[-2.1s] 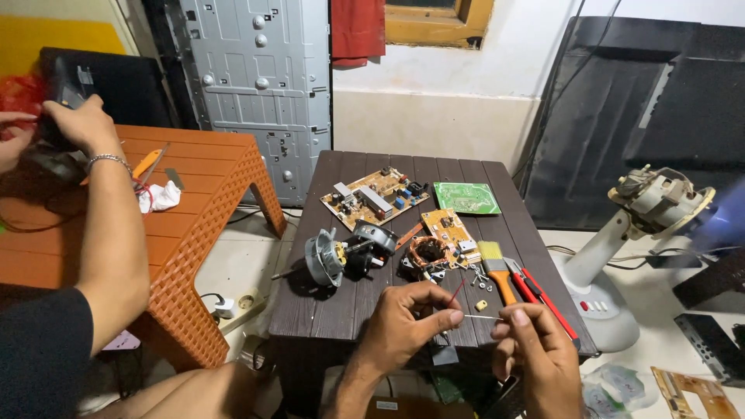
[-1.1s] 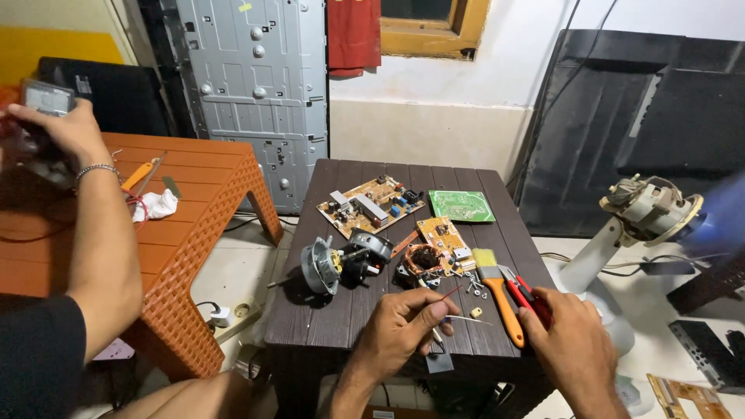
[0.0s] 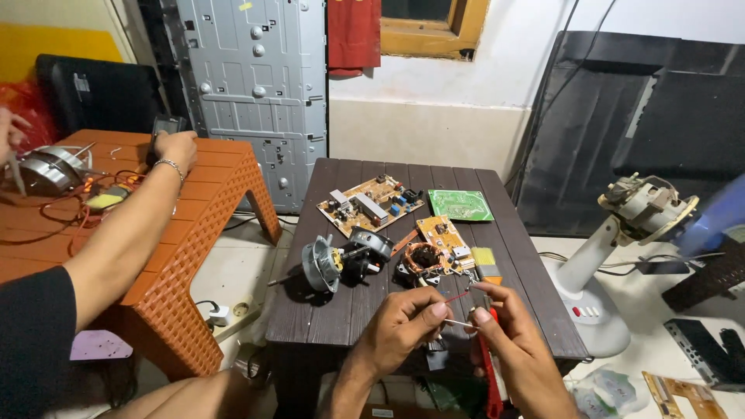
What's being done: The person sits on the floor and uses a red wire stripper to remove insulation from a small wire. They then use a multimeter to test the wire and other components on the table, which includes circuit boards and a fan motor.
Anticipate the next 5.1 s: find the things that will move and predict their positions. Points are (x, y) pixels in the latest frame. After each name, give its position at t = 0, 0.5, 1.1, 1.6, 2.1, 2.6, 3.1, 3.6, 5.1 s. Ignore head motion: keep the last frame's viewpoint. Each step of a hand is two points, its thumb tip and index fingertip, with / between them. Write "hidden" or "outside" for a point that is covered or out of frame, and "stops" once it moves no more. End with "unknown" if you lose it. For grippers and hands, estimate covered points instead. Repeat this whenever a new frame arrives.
red-handled wire stripper: (490, 355) (482, 357) (484, 360) (477, 361) (479, 367) (479, 363) stops
right hand: (478, 312)/(471, 289) (466, 307)/(463, 324) (466, 307)/(463, 330) (468, 309)/(470, 332) (470, 311)/(467, 347) (474, 313)/(466, 340) (465, 314)/(455, 327) (463, 308)/(465, 341) (474, 313)/(455, 333)

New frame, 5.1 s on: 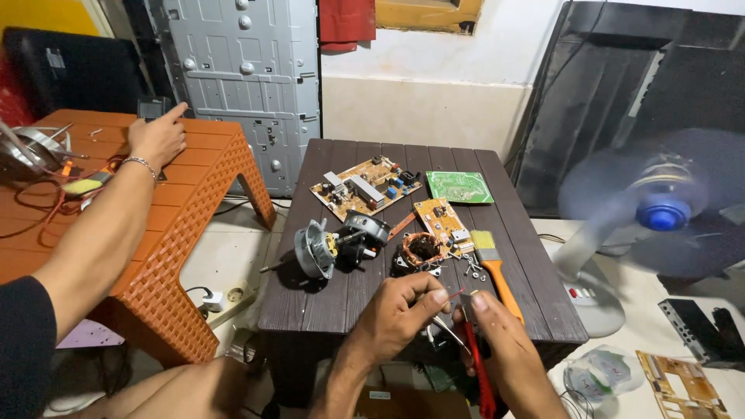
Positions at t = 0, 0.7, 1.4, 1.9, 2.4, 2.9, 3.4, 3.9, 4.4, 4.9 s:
right hand: (476, 299)/(455, 319) (469, 291)/(458, 327) (471, 291)/(463, 330) (456, 305)/(469, 323) (460, 303)/(461, 320) (474, 295)/(463, 321) (476, 290)/(466, 332) (479, 294)/(457, 312) (471, 298)/(460, 320) (477, 301)/(470, 333)

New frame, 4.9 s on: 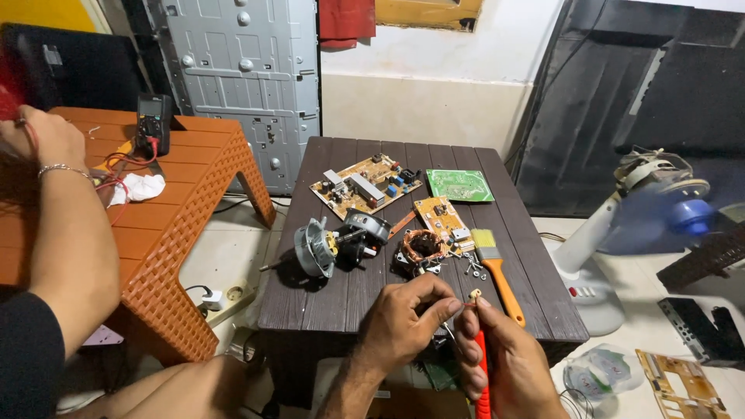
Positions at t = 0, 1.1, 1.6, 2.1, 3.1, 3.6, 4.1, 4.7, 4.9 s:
red-handled wire stripper: (480, 355) (487, 356) (484, 354) (483, 358) (606, 359) (552, 317) (534, 297) (550, 296) (550, 296)
left hand: (458, 301)/(453, 308) (459, 301)/(453, 312) (458, 300)/(452, 314) (454, 297)/(447, 315) (440, 289)/(434, 304) (443, 287)/(438, 308) (446, 289)/(439, 307) (453, 294)/(445, 311) (458, 302)/(447, 313)
right hand: (478, 301)/(471, 334) (488, 299)/(463, 323) (486, 296)/(465, 319) (476, 303)/(466, 337) (637, 284)/(604, 319) (533, 284)/(538, 268) (526, 267)/(525, 237) (473, 304)/(470, 305) (476, 304)/(484, 319)

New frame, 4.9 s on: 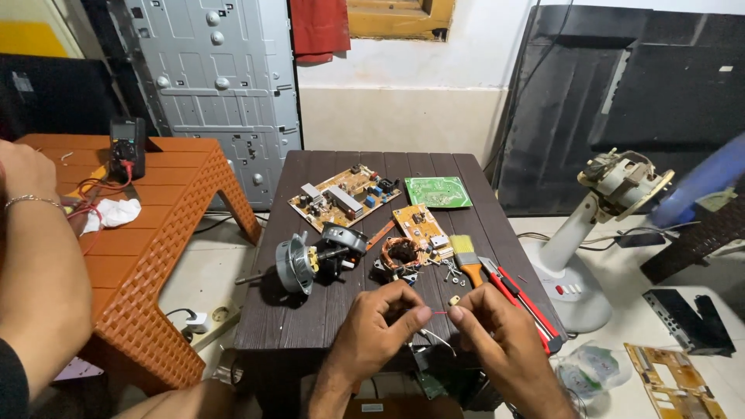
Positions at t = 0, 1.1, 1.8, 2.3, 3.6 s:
left hand: (432, 309)/(423, 321) (431, 320)/(424, 325) (433, 323)/(426, 324) (423, 324)/(431, 301) (426, 323)/(431, 320)
right hand: (453, 310)/(461, 324) (486, 309)/(492, 332) (460, 322)/(460, 337) (478, 322)/(475, 351) (486, 331)/(490, 364)

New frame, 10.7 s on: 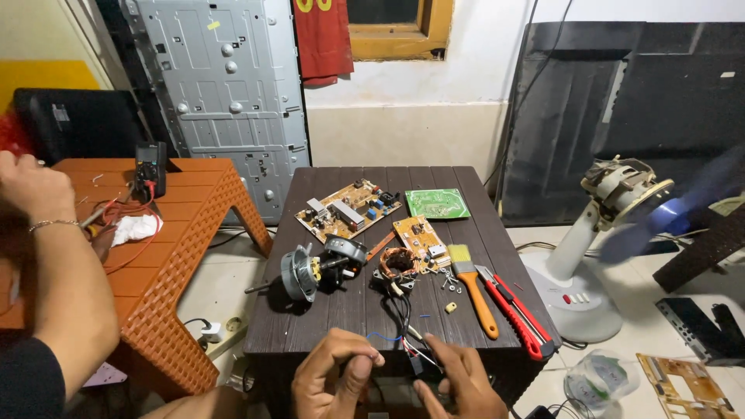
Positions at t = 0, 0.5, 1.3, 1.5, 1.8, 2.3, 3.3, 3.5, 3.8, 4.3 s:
motor coil wire bundle with black capacitor: (409, 339) (408, 335) (410, 344) (409, 336) (413, 321) (412, 301) (412, 287) (416, 287) (417, 283) (408, 277)
left hand: (379, 367)/(391, 362) (332, 327)/(344, 328) (353, 339)/(361, 344) (354, 340)/(363, 339) (401, 338)/(390, 277) (397, 283)/(403, 257) (401, 282)/(402, 259) (406, 284)/(409, 267) (407, 288)/(411, 273) (410, 277)/(397, 278)
right hand: (421, 384)/(431, 343) (454, 351)/(435, 348) (444, 353)/(438, 364) (444, 332)/(442, 347) (435, 301)/(429, 307) (432, 291)/(428, 289) (429, 272)/(428, 272) stops

